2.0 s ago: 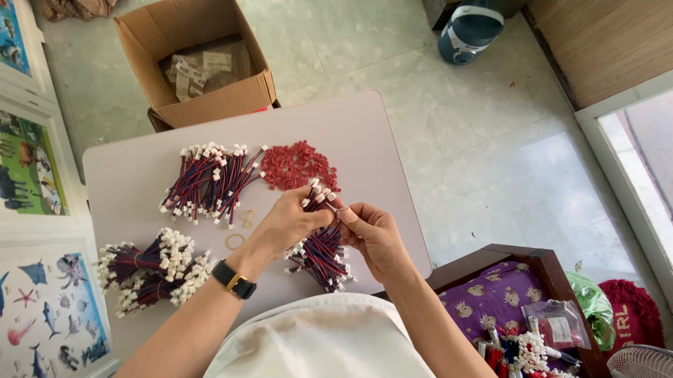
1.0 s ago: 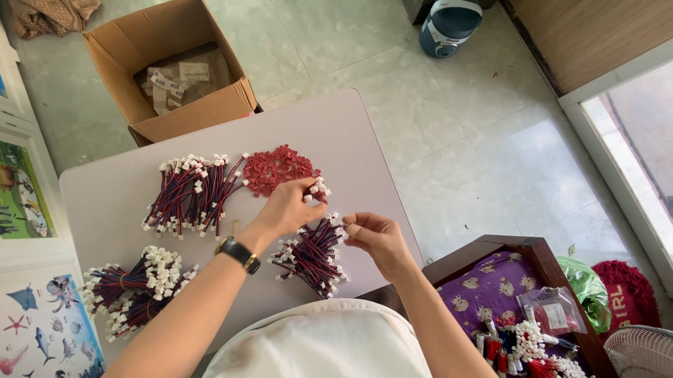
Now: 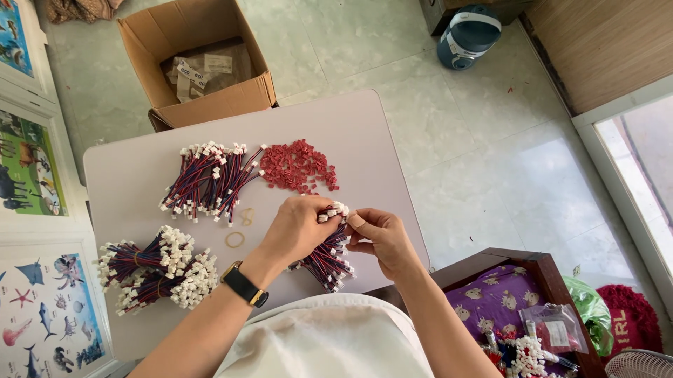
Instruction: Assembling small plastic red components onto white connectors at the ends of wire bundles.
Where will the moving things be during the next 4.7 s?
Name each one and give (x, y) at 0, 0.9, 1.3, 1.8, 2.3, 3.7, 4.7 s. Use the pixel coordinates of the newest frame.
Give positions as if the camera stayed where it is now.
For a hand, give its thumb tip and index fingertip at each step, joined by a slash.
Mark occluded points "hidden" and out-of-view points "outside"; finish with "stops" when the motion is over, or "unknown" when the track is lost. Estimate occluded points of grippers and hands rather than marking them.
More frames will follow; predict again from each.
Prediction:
bunch of red-blue wires with white connectors: (331, 214) (319, 184) (346, 183) (333, 173) (330, 199) (319, 181) (332, 203)
single wire with white connectors: hidden hidden (335, 234) (345, 218) (349, 210) hidden hidden
left hand: (338, 218)/(331, 225) (319, 194)/(323, 188) (335, 190)/(337, 182) (335, 188)/(331, 184) (353, 208)/(326, 220) (322, 195)/(311, 185) (335, 212)/(339, 208)
right hand: (350, 215)/(347, 219) (336, 255)/(339, 250) (339, 241)/(338, 234) (354, 212)/(349, 214) (353, 202)/(347, 207) (358, 271)/(355, 264) (349, 208)/(352, 190)

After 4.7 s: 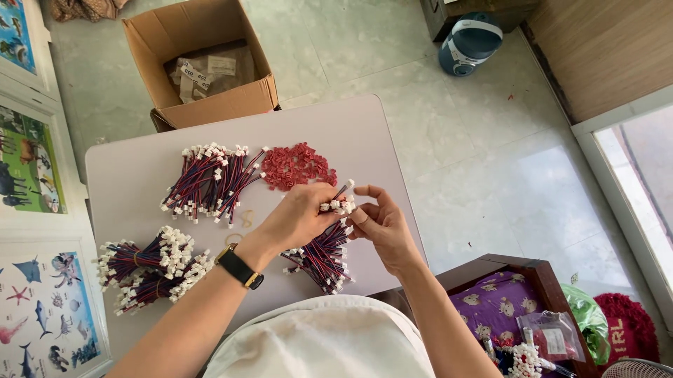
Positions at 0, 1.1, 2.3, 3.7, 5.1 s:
bunch of red-blue wires with white connectors: (336, 204) (292, 177) (293, 189) (336, 216) (337, 183)
left hand: (340, 214)/(343, 209) (301, 190)/(296, 194) (321, 203)/(319, 190) (356, 229)/(353, 220) (329, 192)/(325, 185)
right hand: (353, 209)/(355, 191) (343, 280)/(342, 275) (347, 280)/(345, 271) (359, 217)/(353, 226) (353, 243)/(351, 224)

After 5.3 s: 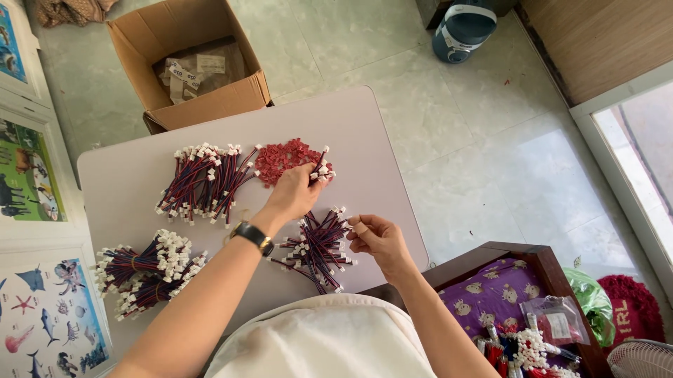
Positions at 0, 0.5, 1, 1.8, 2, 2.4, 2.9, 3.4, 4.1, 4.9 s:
bunch of red-blue wires with white connectors: (320, 173) (315, 191) (312, 197) (311, 206) (310, 207) (313, 208) (325, 174) (319, 168) (322, 190) (327, 192)
single wire with white connectors: (343, 225) (332, 204) (335, 208) (329, 211) (329, 212) hidden hidden hidden hidden hidden
single wire with white connectors: hidden hidden hidden hidden hidden hidden hidden (341, 233) (343, 203) (348, 208)
left hand: (324, 185)/(321, 180) (333, 198)/(331, 200) (325, 208)/(329, 200) (322, 214)/(326, 208) (328, 223)/(328, 214) (310, 216)/(314, 208) (321, 186)/(318, 177) (323, 178)/(319, 177) (338, 198)/(336, 193) (358, 205)/(345, 211)
right hand: (354, 223)/(350, 222) (338, 199)/(337, 203) (347, 205)/(340, 199) (338, 208)/(335, 212) (339, 205)/(335, 210) (330, 223)/(329, 227) (344, 269)/(346, 266) (346, 242)/(341, 236) (352, 196)/(348, 197) (354, 204)/(346, 209)

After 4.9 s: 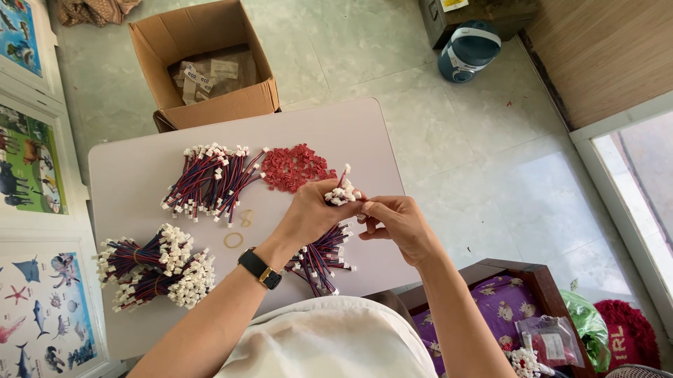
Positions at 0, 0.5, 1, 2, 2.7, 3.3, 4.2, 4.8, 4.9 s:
bunch of red-blue wires with white connectors: (340, 194) (346, 202) (338, 201) (297, 186) (326, 193) (325, 208) (323, 206) (288, 185) (308, 182)
single wire with white connectors: hidden hidden hidden (322, 214) (344, 220) (344, 216) (343, 209) hidden hidden
left hand: (370, 209)/(356, 213) (356, 214)/(356, 214) (345, 213)/(355, 204) (304, 198)/(297, 193) (342, 211)/(339, 207) (345, 216)/(341, 218) (344, 217)/(338, 213) (304, 188)/(306, 193) (318, 187)/(316, 194)
right hand: (364, 208)/(356, 213) (368, 205)/(365, 212) (360, 201)/(356, 209) (330, 213)/(325, 207) (355, 218)/(355, 211) (348, 211)/(347, 216) (350, 205)/(344, 207) (341, 271)/(343, 267) (345, 273)/(347, 265)

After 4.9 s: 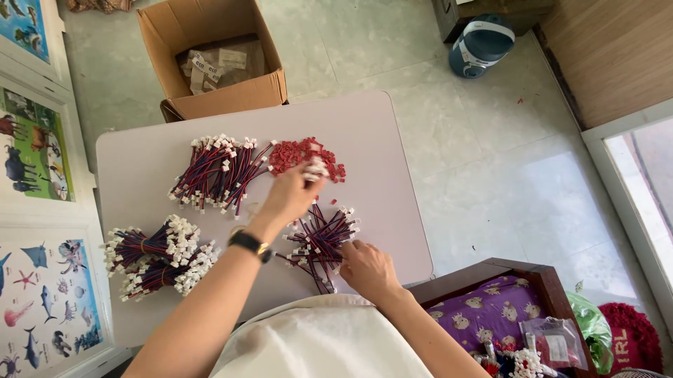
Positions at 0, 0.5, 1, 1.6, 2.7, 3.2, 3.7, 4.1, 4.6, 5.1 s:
bunch of red-blue wires with white connectors: (313, 172) (335, 176) (331, 192) (330, 193) (324, 195) (327, 195) (302, 172) (348, 178) (328, 173) (310, 185)
single wire with white connectors: hidden (354, 219) (349, 205) (345, 210) (347, 205) (347, 200) hidden hidden hidden hidden
single wire with white connectors: hidden hidden hidden hidden hidden hidden hidden (340, 248) (337, 205) (331, 203)
left hand: (323, 178)/(321, 185) (339, 189)/(333, 184) (342, 204)/(343, 192) (341, 206)/(342, 197) (343, 208)/(344, 197) (349, 208)/(346, 194) (303, 189)/(304, 190) (334, 185)/(335, 178) (342, 186)/(342, 191) (330, 199)/(327, 197)
right hand: (347, 266)/(349, 258) (360, 220)/(359, 216) (351, 205)/(354, 197) (346, 208)/(348, 207) (351, 199)/(345, 205) (354, 197)/(348, 201) (344, 260)/(346, 258) (345, 264)/(346, 251) (350, 197)/(349, 200) (343, 198)/(337, 195)

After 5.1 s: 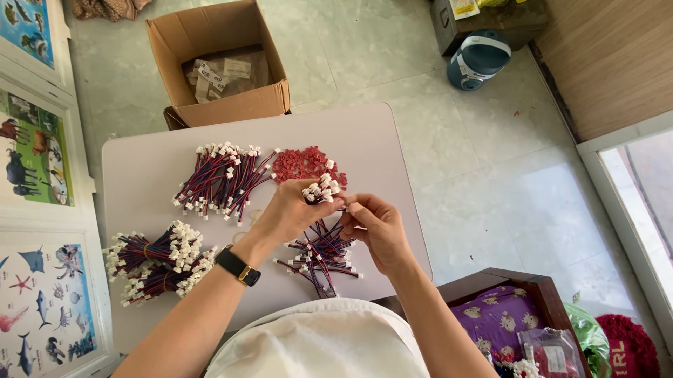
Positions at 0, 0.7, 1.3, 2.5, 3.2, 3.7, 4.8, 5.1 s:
bunch of red-blue wires with white connectors: (320, 191) (323, 202) (331, 205) (347, 184) (328, 202) (334, 209) (330, 199) (316, 198)
left hand: (340, 205)/(336, 203) (341, 214)/(342, 203) (345, 211)/(349, 208) (350, 200)/(351, 198) (344, 216)/(343, 210) (341, 216)/(350, 203) (340, 210)/(334, 206) (335, 207)/(329, 209)
right hand: (351, 204)/(345, 202) (351, 202)/(345, 209) (357, 202)/(350, 210) (363, 219)/(360, 217) (355, 207)/(355, 203) (357, 205)/(351, 211) (345, 206)/(340, 213) (343, 206)/(336, 206)

